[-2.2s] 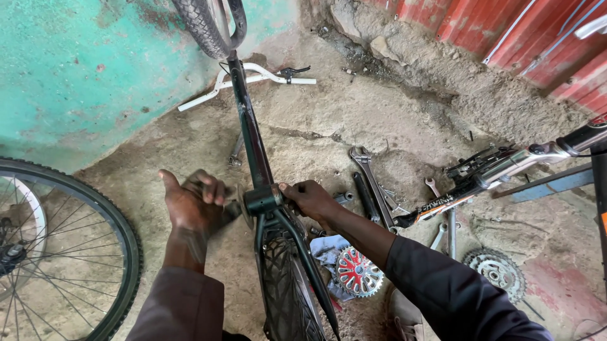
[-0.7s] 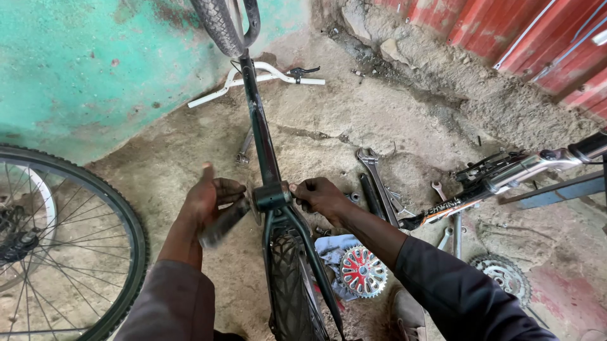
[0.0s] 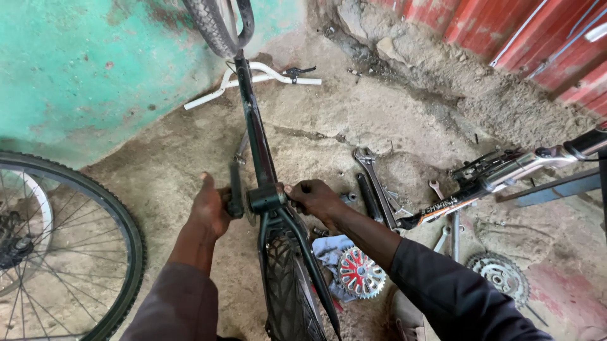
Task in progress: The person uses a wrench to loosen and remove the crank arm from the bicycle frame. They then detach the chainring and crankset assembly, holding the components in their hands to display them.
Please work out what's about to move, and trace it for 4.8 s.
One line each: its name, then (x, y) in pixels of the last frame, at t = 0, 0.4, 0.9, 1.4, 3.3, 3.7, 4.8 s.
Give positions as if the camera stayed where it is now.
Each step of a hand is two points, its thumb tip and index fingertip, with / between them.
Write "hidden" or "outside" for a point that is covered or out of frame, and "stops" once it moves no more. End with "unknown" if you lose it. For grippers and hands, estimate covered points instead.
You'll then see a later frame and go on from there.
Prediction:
black crank arm with chainring and spindle: (237, 201) (230, 201) (234, 199) (235, 188) stops
left hand: (205, 174)/(235, 187) (173, 170)/(200, 178) (221, 173)/(237, 191) (232, 181)/(238, 191) (234, 194)/(235, 204) (238, 197)/(243, 203) (235, 210)/(235, 214)
right hand: (288, 188)/(289, 198) (290, 196)/(288, 197) (288, 193)/(284, 186) (288, 198)/(283, 186) (289, 202)/(286, 187) stops

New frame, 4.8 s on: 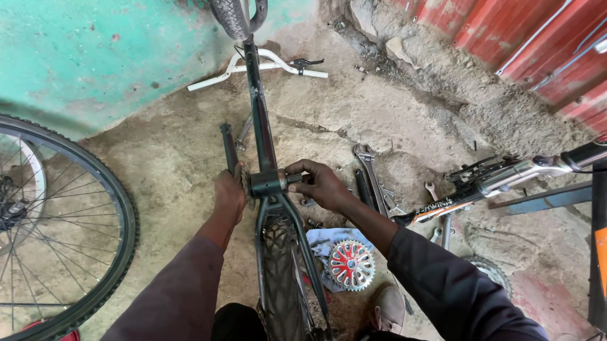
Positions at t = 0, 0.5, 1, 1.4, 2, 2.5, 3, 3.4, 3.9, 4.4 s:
left hand: (233, 191)/(232, 196) (230, 164)/(238, 177) (231, 171)/(239, 174) (232, 170)/(239, 174) (232, 170)/(238, 172) (233, 170)/(237, 170) (234, 171)/(235, 170) (239, 169)/(234, 171) (232, 161)/(230, 163) (239, 166)/(230, 162)
right hand: (290, 188)/(288, 173) (287, 183)/(286, 179) (286, 188)/(282, 163) (290, 171)/(291, 189) (288, 190)/(286, 169) (286, 186)/(287, 178) (294, 178)/(289, 176) (317, 173)/(321, 174) (331, 154)/(328, 165) (290, 192)/(284, 170)

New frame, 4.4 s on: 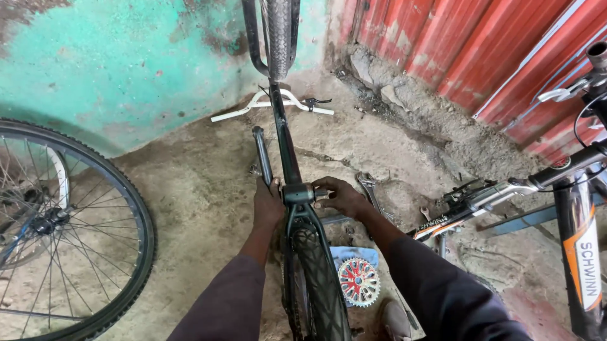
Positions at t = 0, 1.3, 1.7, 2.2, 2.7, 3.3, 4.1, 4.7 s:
black crank arm with chainring and spindle: (268, 178) (270, 209) (268, 192) (272, 201) (267, 188) stops
left hand: (272, 180)/(261, 178) (194, 180)/(225, 176) (251, 189)/(266, 198) (218, 177)/(250, 163) (249, 184)/(263, 187) (241, 180)/(260, 185) (237, 183)/(253, 183) (245, 195)/(257, 200)
right hand: (318, 202)/(312, 184) (314, 188)/(312, 193) (314, 187)/(313, 194) (317, 186)/(316, 196) (319, 186)/(314, 194) (317, 178)/(314, 191) (314, 176)/(310, 191) (313, 174)/(310, 189)

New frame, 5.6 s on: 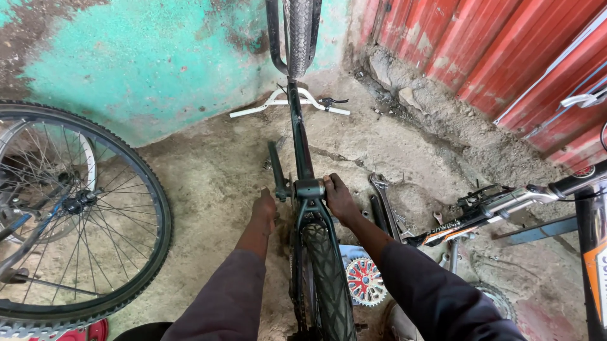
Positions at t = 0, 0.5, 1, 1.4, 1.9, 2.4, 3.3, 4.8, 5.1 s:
black crank arm with chainring and spindle: (280, 184) (283, 193) (281, 184) (283, 192) (284, 191) (284, 199) (282, 187) (282, 204) (282, 194)
left hand: (263, 184)/(277, 200) (277, 184)/(274, 193) (262, 174)/(266, 168) (256, 181)/(261, 192) (276, 180)/(279, 182) (270, 182)/(274, 197) (278, 174)/(267, 174) (265, 181)/(273, 197) (270, 174)/(274, 189)

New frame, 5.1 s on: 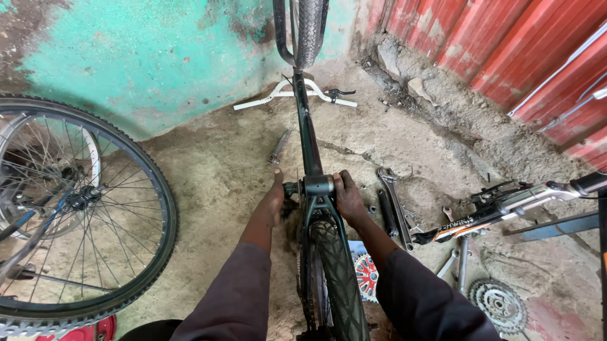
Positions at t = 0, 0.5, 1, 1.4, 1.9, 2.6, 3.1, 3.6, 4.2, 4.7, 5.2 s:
black crank arm with chainring and spindle: (290, 190) (289, 182) (289, 192) (287, 180) (289, 174) (289, 197) (290, 177) (286, 172) (267, 187) (234, 178) (260, 183)
round metal bearing cone: (334, 184) (334, 184) (333, 183) (332, 183) (335, 184) (334, 184) (335, 184) (350, 186) (393, 172) (439, 192) (406, 195)
left hand: (279, 170)/(281, 185) (262, 144)/(287, 156) (271, 173)/(279, 198) (286, 167)/(280, 169) (274, 152)/(291, 148) (293, 198)/(292, 192) (291, 169)/(275, 166) (283, 162)/(278, 153) (251, 172)/(254, 165) (201, 167)/(212, 156) (241, 160)/(262, 147)
right hand: (337, 171)/(334, 183) (338, 172)/(334, 184) (335, 172)/(333, 184) (335, 173)/(332, 185) (337, 172)/(335, 185) (336, 169)/(331, 181) (335, 171)/(331, 182) (351, 170)/(348, 181) (397, 154)/(390, 171) (452, 171)/(425, 187) (418, 172)/(397, 191)

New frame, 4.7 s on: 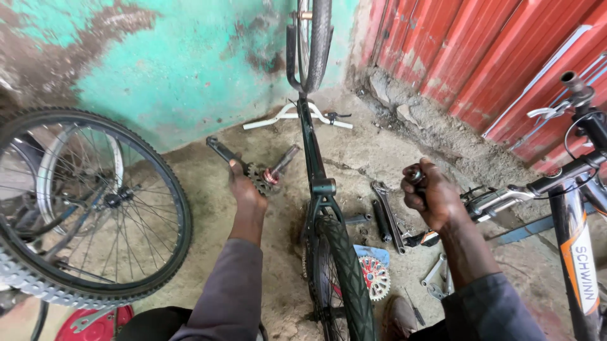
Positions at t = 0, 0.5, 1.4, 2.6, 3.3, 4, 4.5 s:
black crank arm with chainring and spindle: (256, 175) (280, 177) (304, 158) (324, 163) (324, 164) stops
round metal bearing cone: (414, 175) (391, 176) (382, 150) (367, 155) (365, 156) (378, 155) (383, 160)
left hand: (232, 165)/(239, 158) (267, 157)/(282, 149) (289, 149)/(305, 150) (297, 148)/(318, 151) (297, 149)/(318, 152) (292, 145)/(310, 147) (294, 142)/(313, 147)
right hand: (422, 160)/(404, 172) (398, 159)/(385, 174) (398, 141)/(372, 142) (381, 144)/(363, 148) (381, 144)/(359, 149) (400, 144)/(364, 146) (407, 146)/(366, 153)

